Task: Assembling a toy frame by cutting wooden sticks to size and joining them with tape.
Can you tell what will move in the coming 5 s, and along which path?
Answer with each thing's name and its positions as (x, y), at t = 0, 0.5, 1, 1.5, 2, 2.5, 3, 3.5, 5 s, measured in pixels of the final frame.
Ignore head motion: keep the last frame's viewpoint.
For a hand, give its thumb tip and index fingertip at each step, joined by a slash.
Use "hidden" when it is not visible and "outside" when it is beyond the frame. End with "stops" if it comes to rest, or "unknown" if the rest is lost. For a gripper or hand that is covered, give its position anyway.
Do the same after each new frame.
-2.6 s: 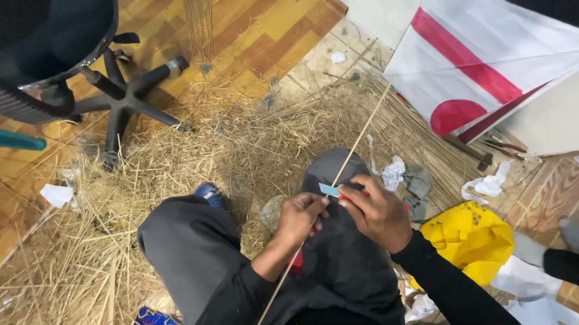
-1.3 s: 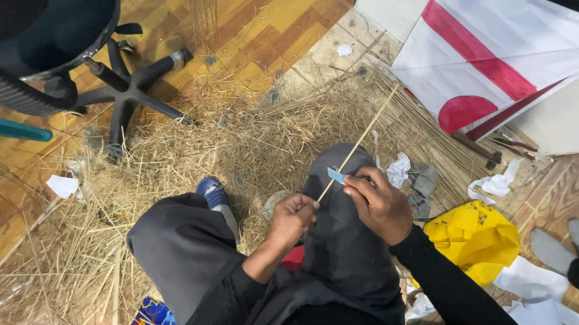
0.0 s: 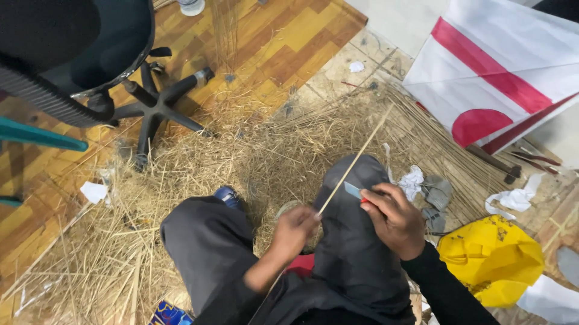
long thin bamboo stick: (324, 208) (366, 176) (345, 197) (358, 180) (344, 201) (342, 202) (363, 182) (341, 206) (301, 221)
red utility knife: (366, 200) (365, 193) (364, 191) (365, 187) (367, 191) (369, 190) (369, 193) (365, 195) (373, 190)
left hand: (317, 217)/(319, 220) (351, 192)/(351, 196) (334, 210)/(335, 213) (345, 190)/(346, 195) (337, 208)/(338, 212) (337, 205)/(337, 211) (354, 193)/(349, 202) (337, 212)/(334, 220) (311, 208)/(311, 216)
right hand: (365, 203)/(363, 191) (364, 195)/(360, 186) (361, 194)/(360, 186) (362, 189)/(362, 182) (362, 195)/(364, 189) (364, 191)/(366, 185) (364, 195)/(364, 188) (360, 199)/(362, 190) (366, 186)/(363, 177)

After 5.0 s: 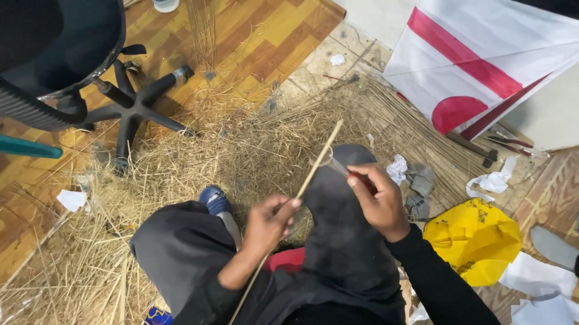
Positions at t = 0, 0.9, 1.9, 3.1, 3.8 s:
long thin bamboo stick: (288, 215) (304, 167) (297, 170) (306, 182) (313, 204)
red utility knife: (356, 179) (360, 219) (387, 199) (316, 219) (381, 156)
left hand: (298, 201)/(298, 209) (304, 171)/(300, 176) (297, 173)/(293, 180) (317, 171)/(312, 182) (328, 188)/(327, 189)
right hand: (350, 176)/(347, 167) (340, 224)/(330, 227) (383, 181)/(340, 195) (294, 225)/(284, 220) (358, 148)/(361, 156)

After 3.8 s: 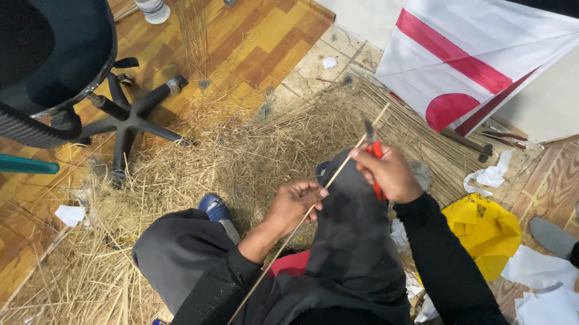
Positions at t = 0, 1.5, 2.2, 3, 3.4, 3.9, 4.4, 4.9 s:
long thin bamboo stick: (311, 209) (344, 189) (356, 173) (343, 185) (342, 189) (324, 212) (340, 191) (341, 193)
red utility knife: (376, 158) (361, 187) (363, 185) (362, 185) (363, 186) (365, 187) stops
left hand: (325, 192)/(325, 193) (341, 192)/(341, 196) (345, 185)/(345, 191) (340, 189)/(339, 195) (337, 194)/(337, 200) (316, 219)/(316, 227) (346, 189)/(345, 195) (338, 197)/(336, 207)
right hand: (353, 151)/(356, 158) (359, 186)/(360, 183) (359, 189)/(359, 181) (358, 189)/(357, 180) (358, 188)/(358, 183) (360, 193)/(361, 185) stops

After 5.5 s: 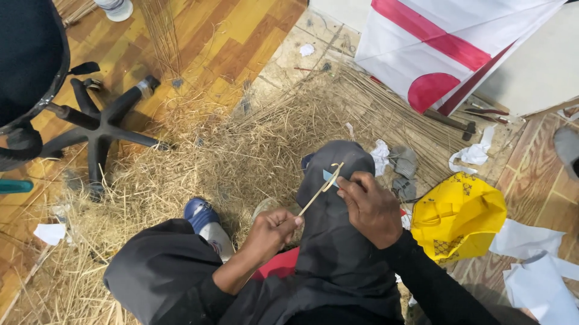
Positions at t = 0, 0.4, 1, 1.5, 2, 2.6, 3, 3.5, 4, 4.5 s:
long thin bamboo stick: (304, 210) (295, 224) (147, 227) (297, 121) (310, 173) (379, 119) (372, 133) (362, 145) (372, 140) (354, 168)
red utility knife: (344, 186) (347, 180) (333, 206) (333, 211) (343, 217) (343, 194) (345, 191) (345, 190) (346, 193) (353, 191)
left hand: (298, 219)/(299, 227) (289, 234)/(284, 248) (282, 209)/(284, 208) (270, 174)/(238, 141) (304, 188)/(312, 191) (322, 196)/(325, 198) (320, 204)/(322, 210) (309, 207)/(311, 214) (329, 193)/(326, 198) (306, 229)/(305, 235)
right hand: (339, 193)/(338, 182) (347, 186)/(346, 177) (326, 207)/(318, 190) (313, 215)/(308, 216) (336, 221)/(332, 206) (338, 197)/(339, 189) (337, 196)/(339, 189) (338, 195)/(340, 186) (339, 198)/(341, 188) (347, 197)/(349, 188)

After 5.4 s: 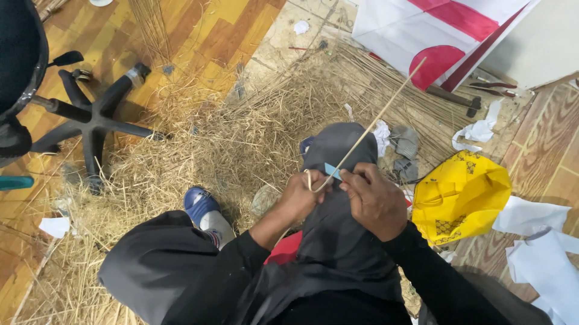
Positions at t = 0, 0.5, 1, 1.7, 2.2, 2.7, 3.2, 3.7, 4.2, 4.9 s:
long thin bamboo stick: (348, 153) (316, 199) (335, 166) (311, 207) (285, 239) (250, 218) (270, 211) (284, 201) (305, 194) (305, 204)
red utility knife: (346, 179) (347, 182) (348, 176) (350, 178) (351, 175) (326, 180) (302, 174) (319, 163) (331, 184) (342, 177)
left hand: (329, 179)/(330, 191) (299, 226)/(297, 238) (326, 172)/(329, 179) (304, 215)/(302, 228) (273, 255)/(271, 268) (251, 203)/(260, 209) (274, 203)/(281, 206) (282, 214)/(288, 213) (308, 188)/(313, 190) (298, 216)/(303, 217)
right hand: (338, 185)/(341, 176) (344, 185)/(343, 177) (341, 179)/(342, 171) (345, 184)/(344, 174) (348, 182)/(347, 168) (313, 187)/(309, 176) (279, 175)/(277, 173) (298, 154)/(293, 152) (329, 189)/(323, 175) (337, 181)/(337, 172)

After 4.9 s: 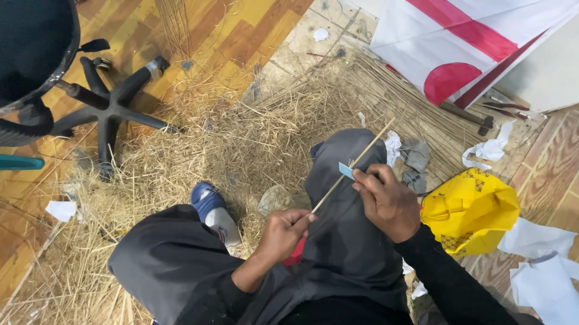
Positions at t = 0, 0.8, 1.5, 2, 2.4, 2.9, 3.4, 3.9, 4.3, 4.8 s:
long thin bamboo stick: (318, 205) (316, 209) (327, 191) (305, 233) (282, 250) (163, 223) (233, 126) (344, 127) (389, 104) (391, 110)
red utility knife: (359, 180) (360, 180) (351, 187) (359, 184) (367, 176) (343, 200) (327, 211) (353, 182) (369, 191) (357, 192)
left hand: (311, 216)/(315, 217) (310, 219)/(306, 234) (325, 199)/(329, 199) (299, 244)/(299, 261) (257, 288)/(263, 289) (270, 207)/(273, 217) (265, 183)/(279, 188) (332, 192)/(335, 189) (332, 196)/(334, 200) (331, 195)/(335, 196)
right hand: (354, 183)/(354, 175) (360, 187)/(357, 172) (345, 191)/(346, 182) (357, 190)/(355, 177) (363, 183)/(363, 170) (334, 203)/(322, 184) (304, 210)/(307, 212) (324, 177)/(320, 176) (359, 188)/(362, 172) (353, 197)/(352, 188)

